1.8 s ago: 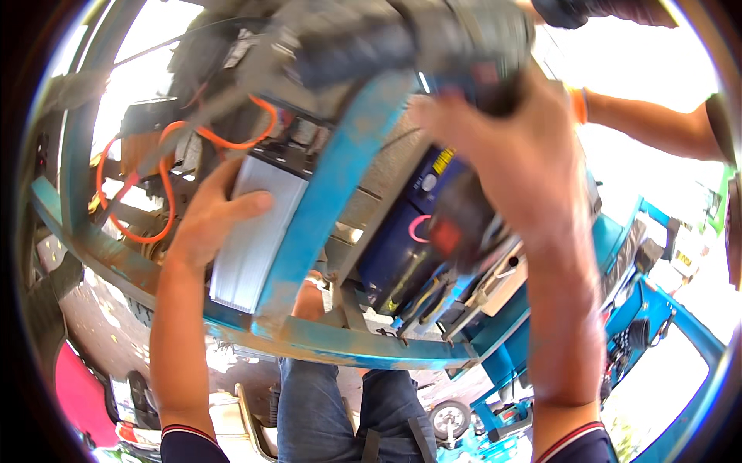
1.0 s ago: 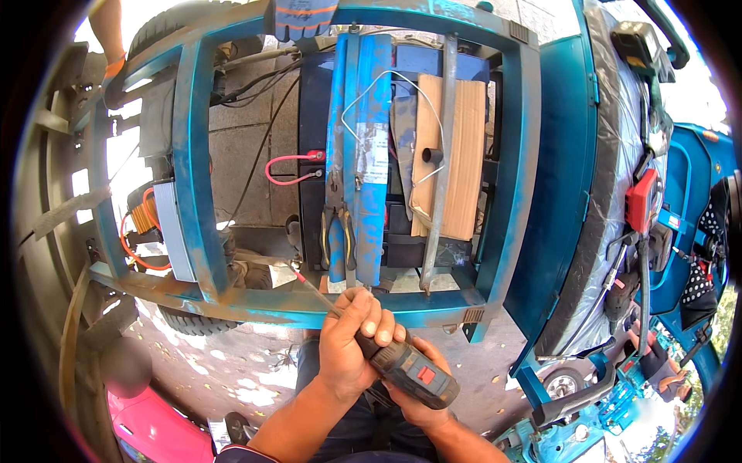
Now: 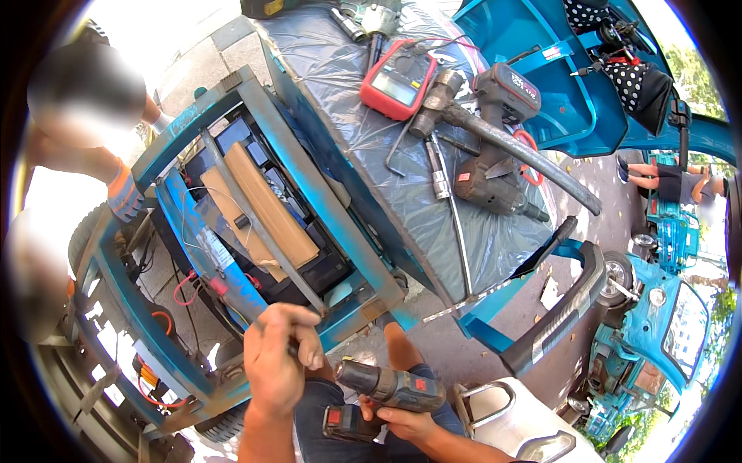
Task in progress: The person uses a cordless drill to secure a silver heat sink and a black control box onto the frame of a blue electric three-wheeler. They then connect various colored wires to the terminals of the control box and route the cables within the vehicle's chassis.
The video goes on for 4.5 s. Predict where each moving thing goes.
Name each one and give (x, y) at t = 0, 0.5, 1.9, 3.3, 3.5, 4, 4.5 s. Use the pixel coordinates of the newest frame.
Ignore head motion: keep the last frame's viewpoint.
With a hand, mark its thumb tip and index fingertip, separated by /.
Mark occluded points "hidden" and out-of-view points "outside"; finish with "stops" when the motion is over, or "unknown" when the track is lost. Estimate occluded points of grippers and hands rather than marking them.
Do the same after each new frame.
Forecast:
cordless drill: (397, 391) (446, 395) (434, 372) (240, 420) (240, 421) (195, 414) (97, 341)
long screwdriver bit with red band: (232, 303) (423, 195) stops
short metal socket bit: (459, 145) (459, 145) (330, 347) (199, 387) (200, 387) (180, 381) (130, 384)
left hand: (274, 304)/(318, 322) (460, 229)/(432, 258) (317, 345)/(323, 344) (173, 389)/(186, 399) (163, 390)/(176, 399) (153, 373)/(160, 374) (117, 380)/(114, 374)
right hand: (375, 414)/(365, 388) (442, 417)/(431, 385) (423, 402)/(408, 373) (277, 419)/(260, 396) (280, 411)/(267, 386) (221, 395)/(207, 384) (114, 345)/(102, 316)

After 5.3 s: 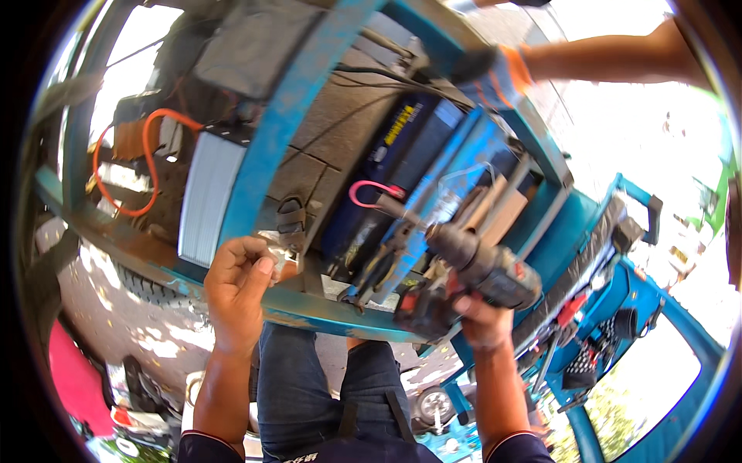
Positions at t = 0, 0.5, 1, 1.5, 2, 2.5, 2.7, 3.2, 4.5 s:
cordless drill: (487, 275) (435, 377) (433, 396) (436, 397) (434, 396) (463, 361) (458, 345) (429, 310) (153, 39)
short metal socket bit: (398, 210) (397, 348) (405, 361) (410, 371) (407, 369) (417, 320) (385, 301) (310, 294) (170, 99)
small metal screw: hidden hidden hidden hidden hidden (426, 318) (375, 317) (255, 298) (244, 118)
left hand: (266, 260)/(264, 245) (440, 320)/(441, 301) (495, 354)/(501, 343) (394, 218)/(402, 206) (399, 223)/(403, 220) (423, 321)/(426, 302) (379, 328)/(379, 312) (264, 304)/(256, 291) (233, 121)/(235, 120)
right hand: (458, 305)/(468, 274) (425, 393)/(425, 379) (421, 410)/(425, 398) (424, 410)/(426, 397) (422, 409)/(423, 398) (439, 378)/(447, 362) (428, 367)/(436, 347) (396, 335)/(395, 296) (166, 31)/outside

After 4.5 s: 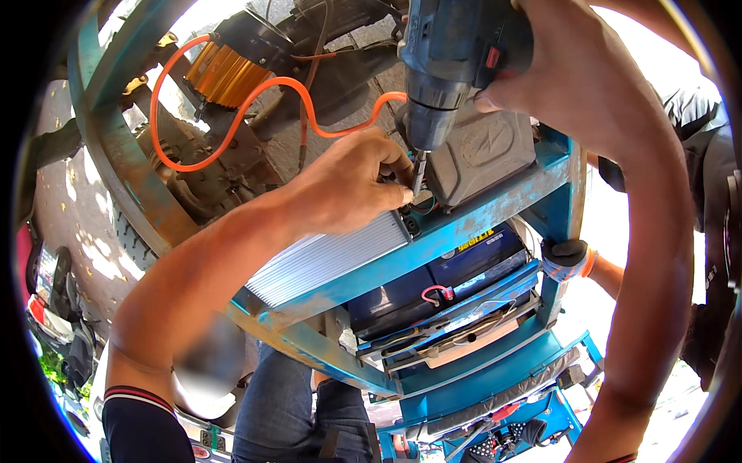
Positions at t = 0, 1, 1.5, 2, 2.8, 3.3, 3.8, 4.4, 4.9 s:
cordless drill: (452, 52) (441, 78) (436, 88) (434, 87) (397, 85) (398, 81) (396, 85) (388, 86) (384, 88)
short metal socket bit: (419, 174) (418, 192) (414, 204) (410, 204) (417, 203) (420, 195) (426, 194) (414, 191) (413, 195)
left hand: (401, 196)/(396, 187) (403, 209)/(398, 201) (403, 212)/(402, 202) (401, 197)/(403, 185) (390, 285)/(405, 234) (385, 279)/(403, 232) (379, 300)/(399, 252) (362, 277)/(376, 216) (379, 291)/(393, 241)
right hand: (491, 84)/(508, 8) (479, 128)/(491, 50) (483, 120)/(490, 63) (484, 126)/(493, 59) (476, 104)/(460, 44) (472, 96)/(466, 63) (474, 98)/(466, 70) (457, 95)/(456, 62) (467, 94)/(445, 46)

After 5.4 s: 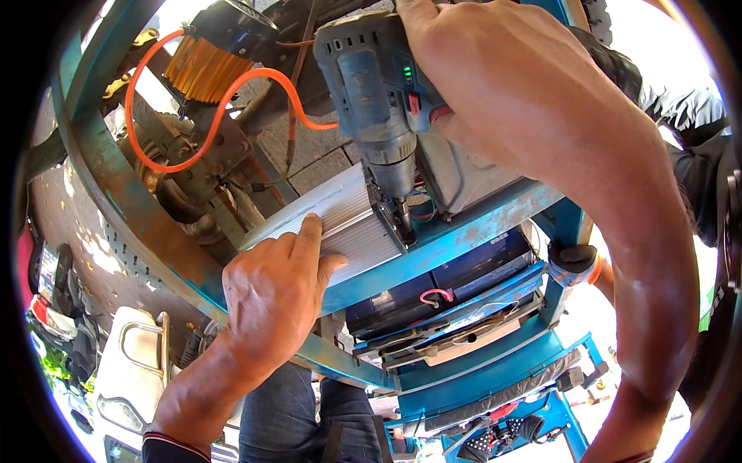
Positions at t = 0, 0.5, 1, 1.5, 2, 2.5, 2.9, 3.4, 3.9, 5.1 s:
cordless drill: (373, 87) (370, 92) (411, 58) (572, 269) (483, 366) (445, 385) (409, 368) (383, 359) (167, 279) (153, 258)
short metal socket bit: (405, 218) (404, 222) (416, 201) (405, 283) (373, 373) (332, 387) (297, 374) (300, 381) (205, 340) (206, 318)
small metal screw: hidden hidden hidden hidden (341, 387) (301, 405) (264, 394) (275, 397) (232, 321) hidden
left hand: (332, 266)/(311, 220) (332, 265)/(313, 221) (332, 262)/(312, 220) (307, 291)/(302, 258) (338, 396)/(347, 375) (300, 408)/(300, 401) (266, 396)/(267, 390) (272, 400)/(279, 390) (228, 323)/(231, 307) (209, 338)/(223, 271)
right hand: (494, 95)/(455, 16) (487, 99)/(432, 7) (488, 93)/(468, 0) (532, 307)/(593, 236) (452, 385)/(493, 357) (417, 404)/(462, 373) (392, 391)/(436, 361) (377, 389)/(398, 348) (216, 321)/(162, 256) (170, 251)/(169, 223)

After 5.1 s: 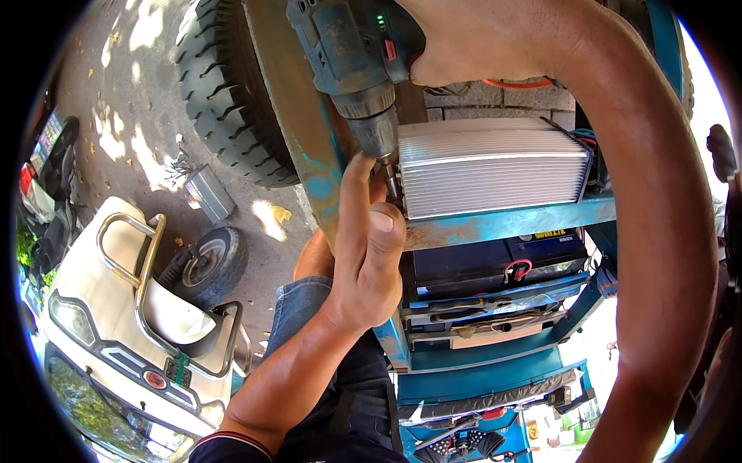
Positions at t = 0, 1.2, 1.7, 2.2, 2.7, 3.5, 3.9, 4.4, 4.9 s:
cordless drill: (357, 56) (367, 67) (374, 73) (368, 72) (371, 72) (371, 67) (361, 2) (419, 32) (358, 78)
short metal socket bit: (391, 182) (395, 189) (403, 192) (400, 193) (401, 194) (400, 192) (363, 107) (379, 146) (396, 191)
left hand: (375, 215)/(387, 145) (322, 212)/(357, 159) (305, 206)/(355, 157) (339, 214)/(355, 164) (348, 217)/(359, 160) (372, 179)/(347, 160) (365, 151)/(337, 150) (388, 147)/(352, 90) (419, 139)/(382, 143)
right hand: (453, 57)/(446, 34) (449, 69)/(458, 48) (421, 75)/(392, 34) (405, 75)/(367, 18) (421, 62)/(398, 26) (420, 75)/(416, 56) (411, 22)/(412, 4) (467, 24)/outside (464, 124)/(469, 63)

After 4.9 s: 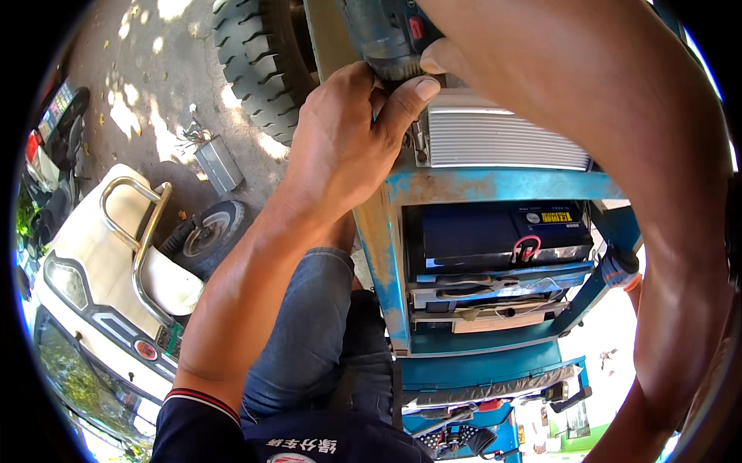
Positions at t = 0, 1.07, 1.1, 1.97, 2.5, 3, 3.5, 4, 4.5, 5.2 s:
cordless drill: (388, 32) (371, 51) (375, 49) (379, 47) (520, 341) outside (413, 444) (440, 446) (443, 438) outside
short metal socket bit: (417, 139) (408, 155) (410, 155) (414, 163) (384, 317) (367, 393) (349, 406) hidden hidden hidden
left hand: (442, 88)/(403, 99) (422, 103)/(356, 89) (422, 102)/(354, 88) (424, 108)/(363, 92) (339, 234)/(344, 211) (394, 421)/(409, 401) (359, 412)/(360, 386) (313, 353)/(313, 335) (312, 341)/(307, 322) (410, 299)/(410, 283)
right hand: (483, 76)/(488, 28) (445, 47)/(442, 20) (447, 45)/(444, 20) (481, 54)/(476, 20) (477, 333)/(506, 311) (384, 396)/(391, 379) (358, 410)/(367, 385) (435, 431)/(434, 426) (429, 428)/(438, 438) (445, 362)/(465, 354)

